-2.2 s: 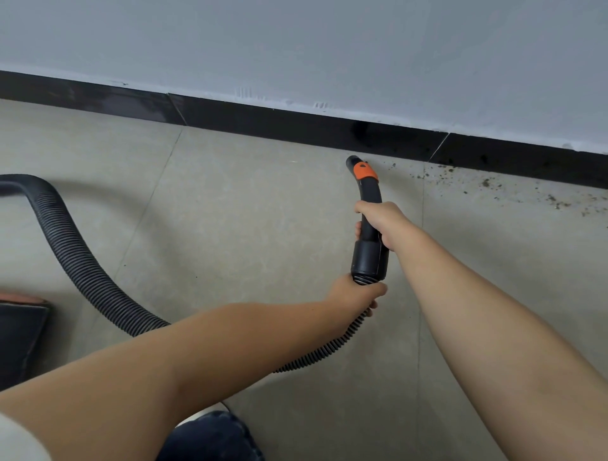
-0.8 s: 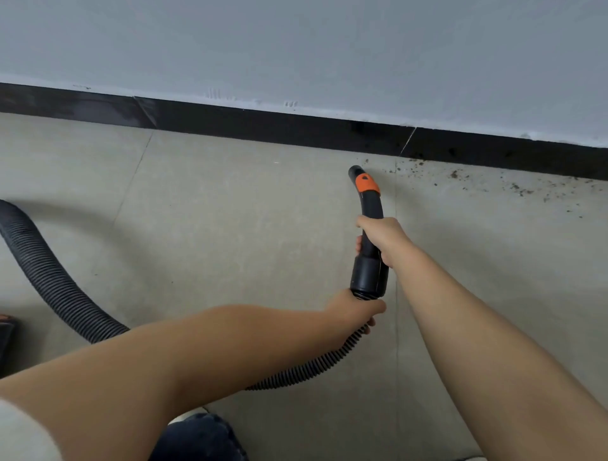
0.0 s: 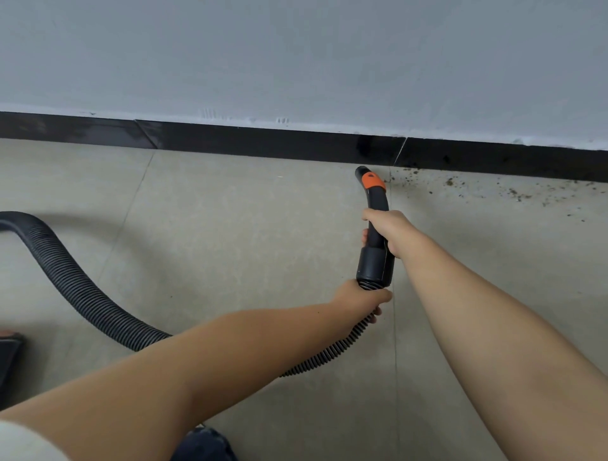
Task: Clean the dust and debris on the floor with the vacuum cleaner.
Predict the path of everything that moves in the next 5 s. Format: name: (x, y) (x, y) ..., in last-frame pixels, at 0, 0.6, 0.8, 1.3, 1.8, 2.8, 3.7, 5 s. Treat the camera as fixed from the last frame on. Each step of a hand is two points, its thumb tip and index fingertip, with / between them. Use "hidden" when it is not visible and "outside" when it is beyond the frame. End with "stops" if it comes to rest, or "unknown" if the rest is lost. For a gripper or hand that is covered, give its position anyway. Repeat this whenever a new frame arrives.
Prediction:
black vacuum hose with orange-trimmed nozzle: (375, 263) (358, 258) (360, 258) (398, 290) (442, 309) (507, 295) (477, 267) (496, 280)
left hand: (390, 295)/(382, 291) (373, 286)/(366, 285) (375, 287)/(368, 285) (411, 328)/(404, 326) (456, 351)/(441, 345) (547, 338)/(519, 334) (498, 302)/(484, 297) (526, 315)/(516, 313)
right hand: (361, 222)/(368, 222) (340, 216)/(346, 218) (343, 215)/(349, 216) (379, 240)/(386, 243) (429, 259)/(435, 261) (481, 247)/(482, 247) (458, 224)/(463, 226) (460, 237)/(463, 239)

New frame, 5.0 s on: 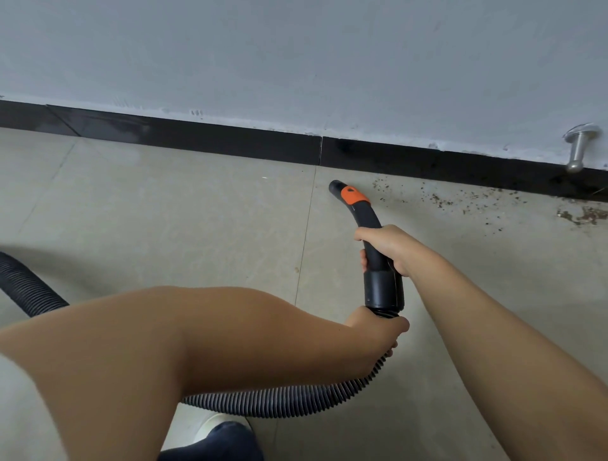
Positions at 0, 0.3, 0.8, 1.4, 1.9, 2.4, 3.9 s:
black vacuum hose with orange-trimmed nozzle: (383, 287) (365, 280) (351, 264) (399, 328) (424, 318) (399, 298) (413, 307)
left hand: (403, 325)/(395, 321) (384, 313)/(378, 311) (370, 293)/(365, 291) (413, 366)/(401, 357) (436, 360)/(424, 353) (410, 335)/(400, 329) (423, 345)/(411, 339)
right hand: (356, 241)/(360, 244) (338, 235)/(344, 236) (324, 222)/(329, 224) (386, 271)/(392, 274) (414, 264)/(419, 268) (387, 247)/(391, 250) (407, 255)/(412, 259)

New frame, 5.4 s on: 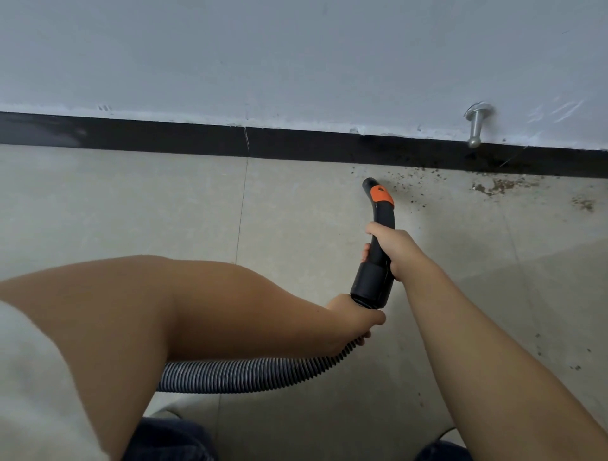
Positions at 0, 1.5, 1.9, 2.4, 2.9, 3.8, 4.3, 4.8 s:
black vacuum hose with orange-trimmed nozzle: (372, 282) (378, 306) (408, 323) (393, 338) (423, 307) (418, 309) (416, 298) (422, 295)
left hand: (381, 317)/(372, 312) (385, 342)/(373, 335) (415, 363)/(404, 353) (403, 381)/(393, 374) (430, 345)/(415, 335) (433, 344)/(424, 333) (432, 330)/(423, 320) (434, 328)/(427, 318)
right hand: (362, 234)/(367, 237) (373, 254)/(376, 258) (404, 270)/(409, 273) (380, 279)/(385, 282) (416, 256)/(420, 261) (405, 256)/(413, 258) (401, 245)/(407, 248) (417, 245)/(424, 250)

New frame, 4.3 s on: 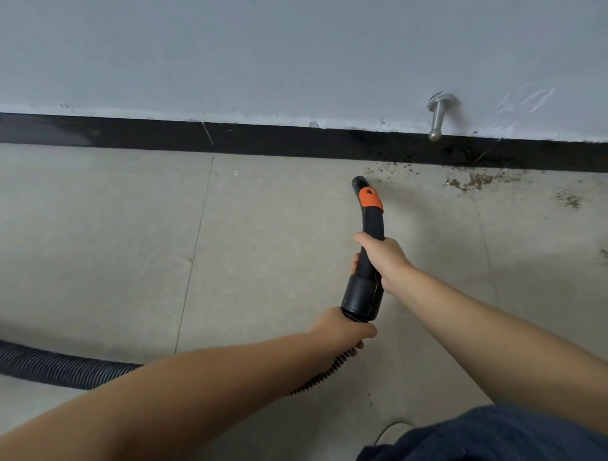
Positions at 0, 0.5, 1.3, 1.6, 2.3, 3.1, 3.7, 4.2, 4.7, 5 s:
black vacuum hose with orange-trimmed nozzle: (363, 297) (371, 295) (412, 307) (417, 282) (421, 268) (407, 258) (409, 279) (377, 257) (372, 274) (335, 269)
left hand: (376, 330)/(368, 320) (378, 328)/(372, 318) (422, 346)/(415, 334) (430, 318)/(422, 309) (439, 303)/(431, 297) (424, 290)/(415, 285) (429, 313)/(419, 307) (395, 287)/(387, 283) (395, 306)/(387, 302) (361, 294)/(353, 292)
right hand: (353, 242)/(359, 246) (370, 243)/(378, 247) (409, 254)/(414, 258) (408, 231)/(414, 236) (405, 219)/(409, 223) (391, 211)/(397, 216) (386, 227)/(392, 232) (359, 210)/(365, 213) (340, 229)/(347, 231) (303, 226)/(310, 228)

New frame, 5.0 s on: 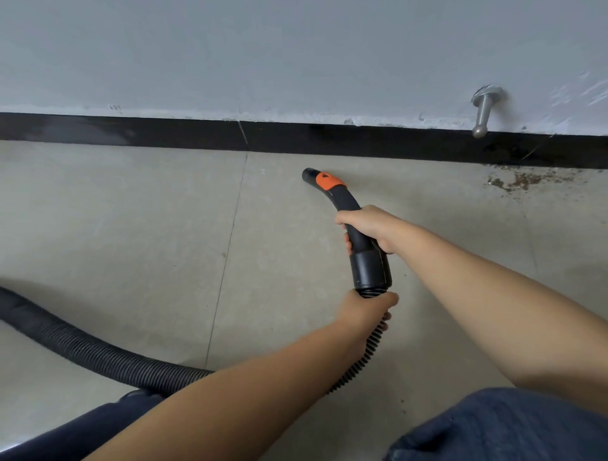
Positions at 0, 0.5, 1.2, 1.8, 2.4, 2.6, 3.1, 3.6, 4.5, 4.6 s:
black vacuum hose with orange-trimmed nozzle: (370, 269) (415, 293) (491, 329) (472, 307) (516, 329) (515, 317) (506, 312) (496, 305) (525, 279) (527, 277)
left hand: (397, 297)/(388, 294) (436, 330)/(428, 324) (501, 371)/(484, 354) (473, 347)/(457, 330) (524, 370)/(509, 360) (525, 358)/(511, 350) (515, 351)/(504, 342) (508, 345)/(497, 338) (532, 313)/(514, 303) (533, 312)/(517, 301)
right hand: (336, 224)/(343, 227) (387, 239)/(393, 241) (493, 274)/(500, 280) (499, 260)/(500, 268) (519, 269)/(519, 277) (510, 258)/(516, 266) (503, 254)/(506, 261) (490, 247)/(496, 254) (526, 229)/(531, 236) (527, 226)/(532, 234)

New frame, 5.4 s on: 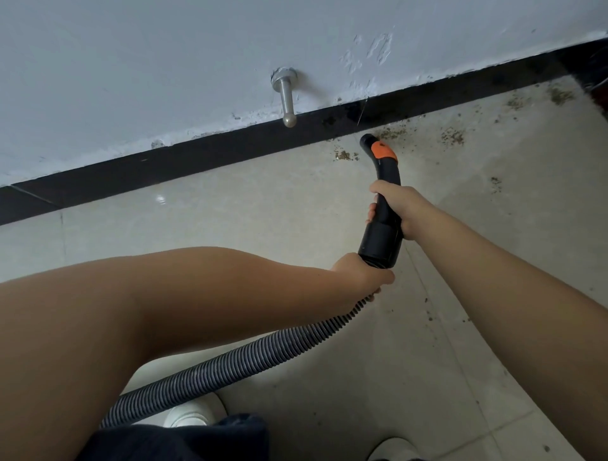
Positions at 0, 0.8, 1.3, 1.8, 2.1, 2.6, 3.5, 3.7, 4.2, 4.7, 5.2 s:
black vacuum hose with orange-trimmed nozzle: (381, 243) (366, 240) (357, 251) (321, 262) (326, 267) (402, 270) (432, 260) (434, 257) (462, 256) (468, 251) (491, 257)
left hand: (390, 277)/(379, 271) (379, 275)/(367, 270) (372, 285)/(365, 284) (341, 294)/(334, 297) (347, 300)/(339, 303) (411, 309)/(397, 302) (443, 301)/(426, 294) (450, 296)/(430, 291) (483, 294)/(458, 285) (487, 286)/(466, 278) (505, 290)/(497, 282)
right hand: (365, 194)/(372, 198) (347, 192)/(355, 197) (327, 202)/(335, 204) (289, 215)/(296, 216) (298, 217)/(306, 218) (386, 217)/(394, 222) (414, 211)/(419, 218) (416, 208)/(421, 216) (443, 205)/(451, 213) (454, 200)/(462, 206) (481, 206)/(485, 213)

